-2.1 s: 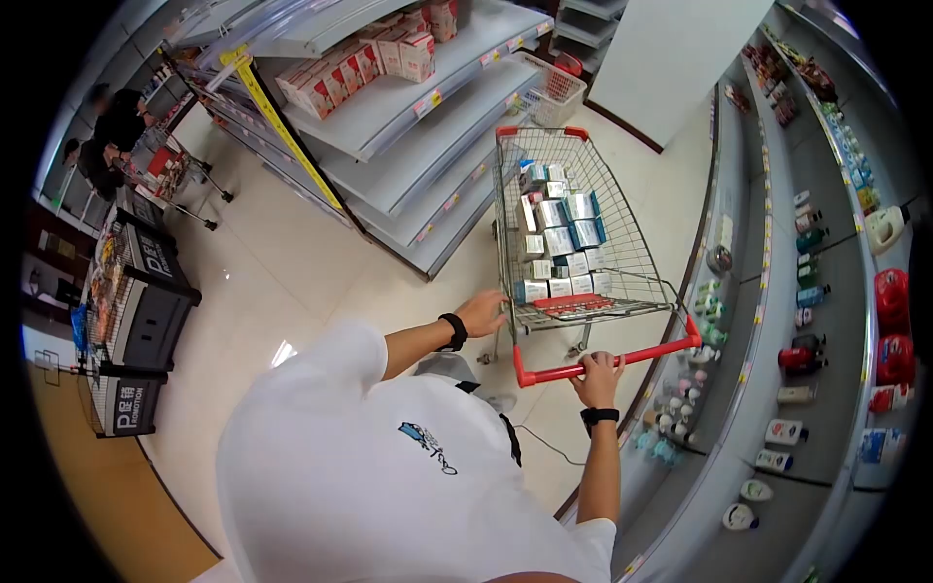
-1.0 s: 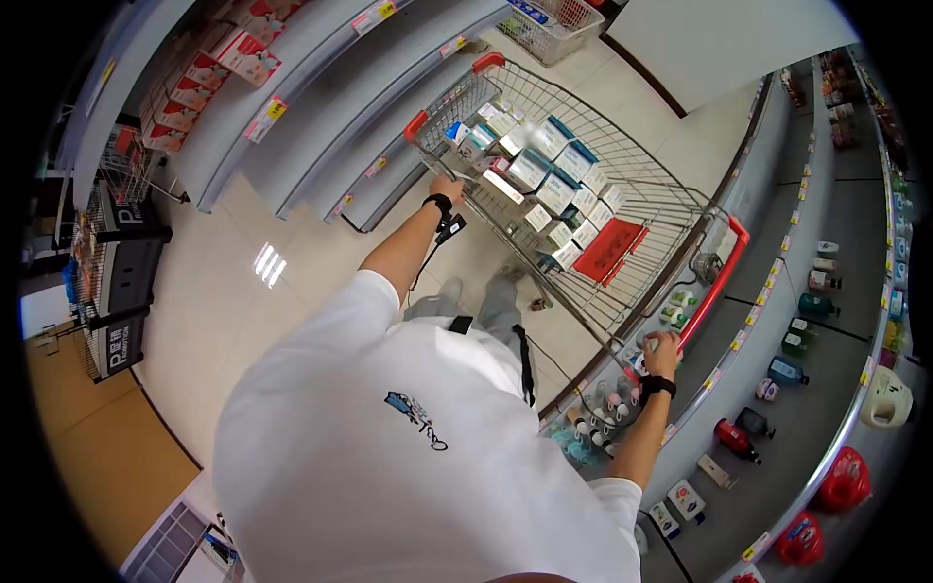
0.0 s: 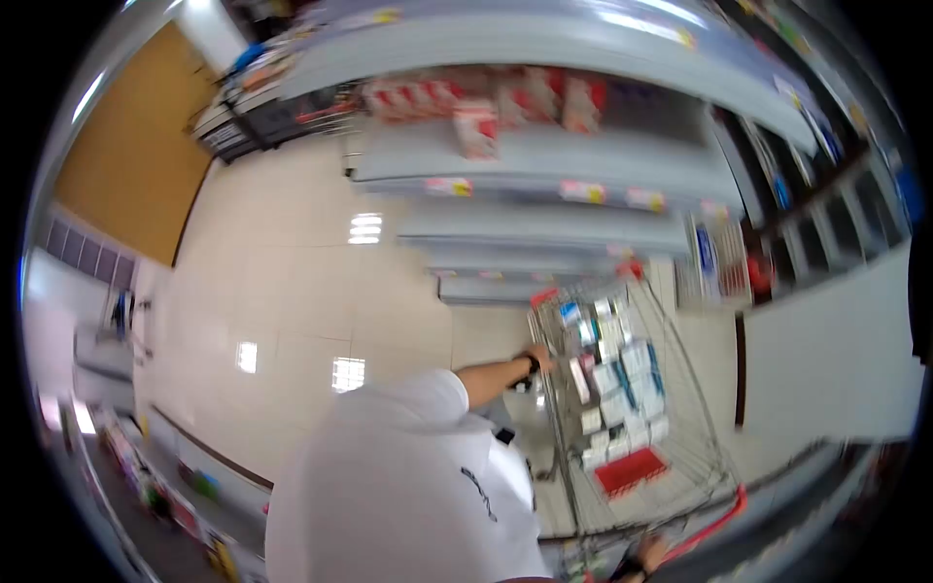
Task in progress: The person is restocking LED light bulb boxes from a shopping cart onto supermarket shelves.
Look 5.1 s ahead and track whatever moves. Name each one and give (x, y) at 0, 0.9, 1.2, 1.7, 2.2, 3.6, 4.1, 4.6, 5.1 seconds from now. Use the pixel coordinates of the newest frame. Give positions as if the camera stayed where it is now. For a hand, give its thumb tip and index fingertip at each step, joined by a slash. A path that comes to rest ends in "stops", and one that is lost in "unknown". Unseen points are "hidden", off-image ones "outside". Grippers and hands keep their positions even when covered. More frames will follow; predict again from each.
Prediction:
green and white bulb box: hidden hidden hidden hidden hidden (632, 319) (530, 281) (441, 256) (432, 226)
green and white bulb box: hidden hidden hidden hidden hidden (616, 351) (524, 316) (440, 290) (473, 274)
left hand: (548, 359)/(540, 353) (556, 321)/(551, 317) (561, 328)/(553, 327) (559, 328)/(549, 331) (548, 337)/(541, 339) (579, 312)/(580, 291) (483, 293)/(492, 277) (422, 272)/(429, 232) (427, 240)/(425, 210)
right hand: (645, 527)/(651, 533) (656, 411)/(651, 414) (614, 377)/(612, 383) (615, 349)/(632, 343) (625, 344)/(636, 336) (655, 346)/(655, 339) (561, 296)/(562, 289) (447, 267)/(463, 247) (478, 260)/(499, 228)

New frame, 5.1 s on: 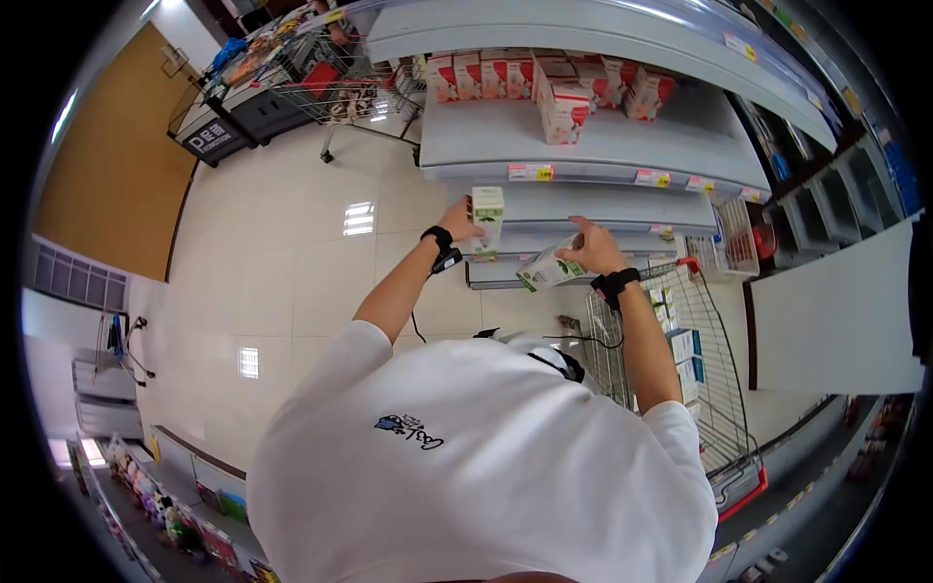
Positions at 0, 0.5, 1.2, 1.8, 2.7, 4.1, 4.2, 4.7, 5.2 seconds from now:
green and white bulb box: (487, 216) (469, 200) (490, 196) (490, 196) (529, 200) (471, 205) stops
green and white bulb box: (551, 267) (566, 290) (557, 287) (577, 265) (592, 229) (499, 203) stops
left hand: (485, 230)/(476, 199) (470, 203)/(461, 191) (487, 231)/(477, 208) (566, 279)/(571, 245) (508, 206)/(504, 192) (470, 213)/(458, 207) (471, 212)/(460, 205) (471, 207)/(460, 191) (469, 189)/(459, 179)
right hand: (559, 252)/(572, 218) (586, 273)/(604, 244) (576, 277)/(594, 250) (586, 260)/(607, 230) (580, 235)/(606, 230) (504, 210)/(521, 194) (507, 211)/(524, 193) (526, 233)/(549, 216) (505, 197)/(520, 179)

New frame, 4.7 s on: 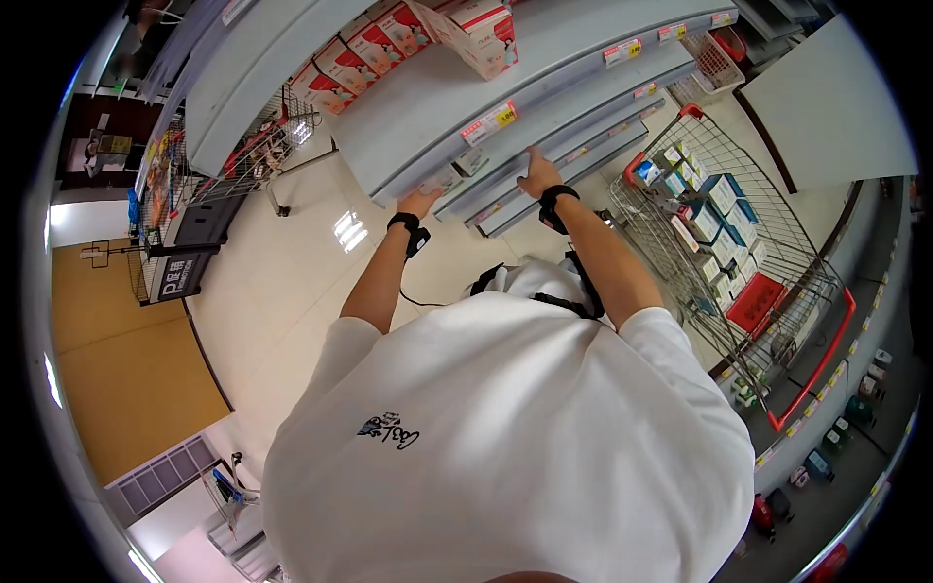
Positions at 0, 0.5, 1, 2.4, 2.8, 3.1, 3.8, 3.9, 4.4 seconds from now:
left hand: (447, 186)/(425, 175) (433, 171)/(416, 164) (427, 174)/(408, 167) (435, 174)/(417, 170) (434, 178)/(412, 171) (434, 178)/(414, 174) (513, 223)/(484, 205) (543, 221)/(521, 204) (609, 247)/(599, 233)
right hand: (519, 176)/(530, 145) (475, 156)/(478, 127) (457, 158)/(456, 132) (469, 153)/(468, 129) (499, 152)/(503, 121) (546, 162)/(554, 117) (691, 166)/(690, 163) (710, 179)/(707, 179) (682, 189)/(691, 183)

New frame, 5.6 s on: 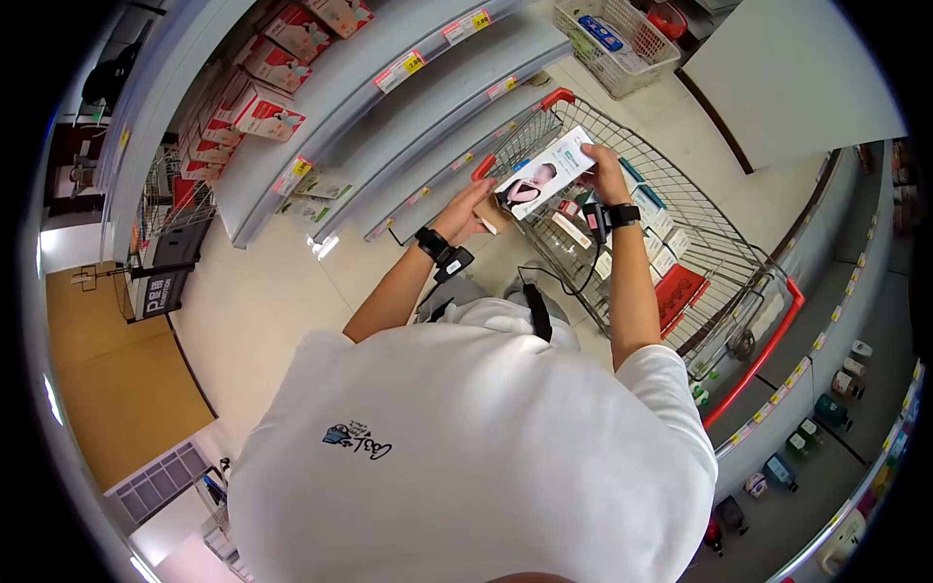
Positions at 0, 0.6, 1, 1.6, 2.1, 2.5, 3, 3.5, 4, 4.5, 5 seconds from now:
tall white and teal box with a portrait: (545, 173) (499, 169) (454, 151) (421, 147) (405, 153) (423, 147) (405, 147) (393, 141) (379, 138) stops
left hand: (485, 179)/(498, 177) (460, 206)/(464, 182) (421, 191)/(426, 167) (395, 177)/(399, 176) (373, 169)/(388, 171) (398, 164)/(388, 160) (415, 147)/(377, 137) (389, 130)/(373, 137) (364, 116)/(337, 125) (377, 114)/(351, 124) (374, 122)/(341, 131)
right hand: (585, 142)/(577, 151) (525, 136)/(526, 143) (454, 125)/(471, 106) (398, 134)/(417, 108) (382, 176)/(392, 144) (410, 172)/(411, 149) (416, 161)/(413, 132) (434, 158)/(445, 123) (449, 151)/(465, 121) (464, 150)/(480, 123) (481, 150)/(499, 124)

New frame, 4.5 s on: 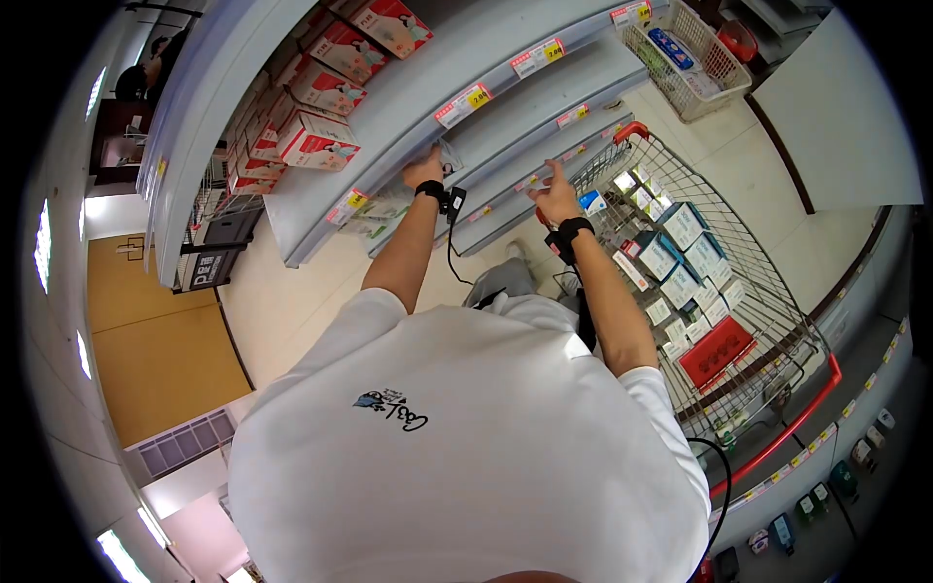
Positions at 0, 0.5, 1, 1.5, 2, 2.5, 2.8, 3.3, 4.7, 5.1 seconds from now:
tall white and teal box with a portrait: (442, 159) (435, 160) (431, 162) (417, 168) (426, 172) stops
small blue and white bulb box: (590, 203) (590, 203) (590, 203) (590, 203) (590, 203) (590, 203) (590, 203) (596, 193) (502, 155) (478, 135)
left hand: (439, 139)/(411, 145) (436, 145)/(400, 150) (436, 145)/(403, 159) (436, 161)/(406, 176) (441, 170)/(409, 185) (481, 231)/(470, 227) (460, 274)/(452, 273) (459, 284)/(452, 284) (511, 169)/(489, 140) (485, 136)/(458, 123)
right hand: (529, 188)/(548, 159) (547, 190)/(568, 161) (561, 191)/(584, 165) (570, 188)/(594, 163) (587, 191)/(610, 169) (626, 205)/(636, 203) (590, 210)/(614, 195) (587, 199)/(608, 183) (565, 199)/(580, 148) (622, 236)/(652, 198)

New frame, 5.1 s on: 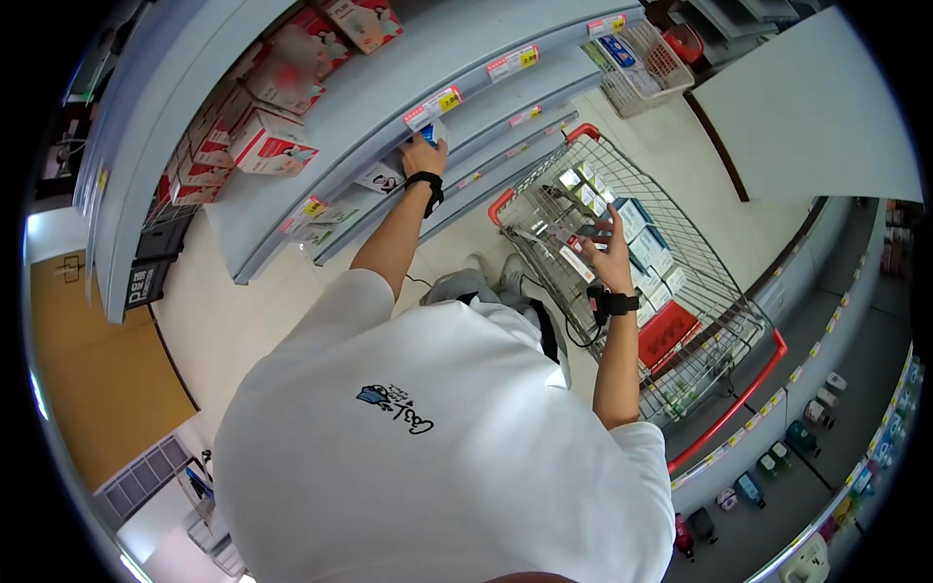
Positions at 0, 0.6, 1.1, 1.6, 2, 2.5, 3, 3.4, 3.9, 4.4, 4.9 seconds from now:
white and teal 30W LED box: (606, 249) (606, 249) (606, 249) (606, 249) (609, 247) (605, 242) (602, 248) (525, 277) (401, 279) (383, 258) (414, 266)
left hand: (441, 137)/(413, 123) (449, 135)/(408, 119) (435, 139)/(409, 120) (462, 198)/(453, 168) (455, 244)/(449, 219) (465, 247)/(460, 227) (516, 256)/(515, 222) (497, 301)/(498, 235) (397, 306)/(376, 259) (380, 276)/(360, 242) (414, 284)/(399, 243)
right hand: (582, 237)/(610, 201) (607, 252)/(633, 227) (621, 252)/(644, 234) (604, 261)/(614, 261) (624, 252)/(631, 242) (629, 243)/(629, 241) (635, 237)/(636, 236) (557, 254)/(558, 246) (452, 300)/(454, 285) (548, 340)/(567, 328) (593, 337)/(604, 340)

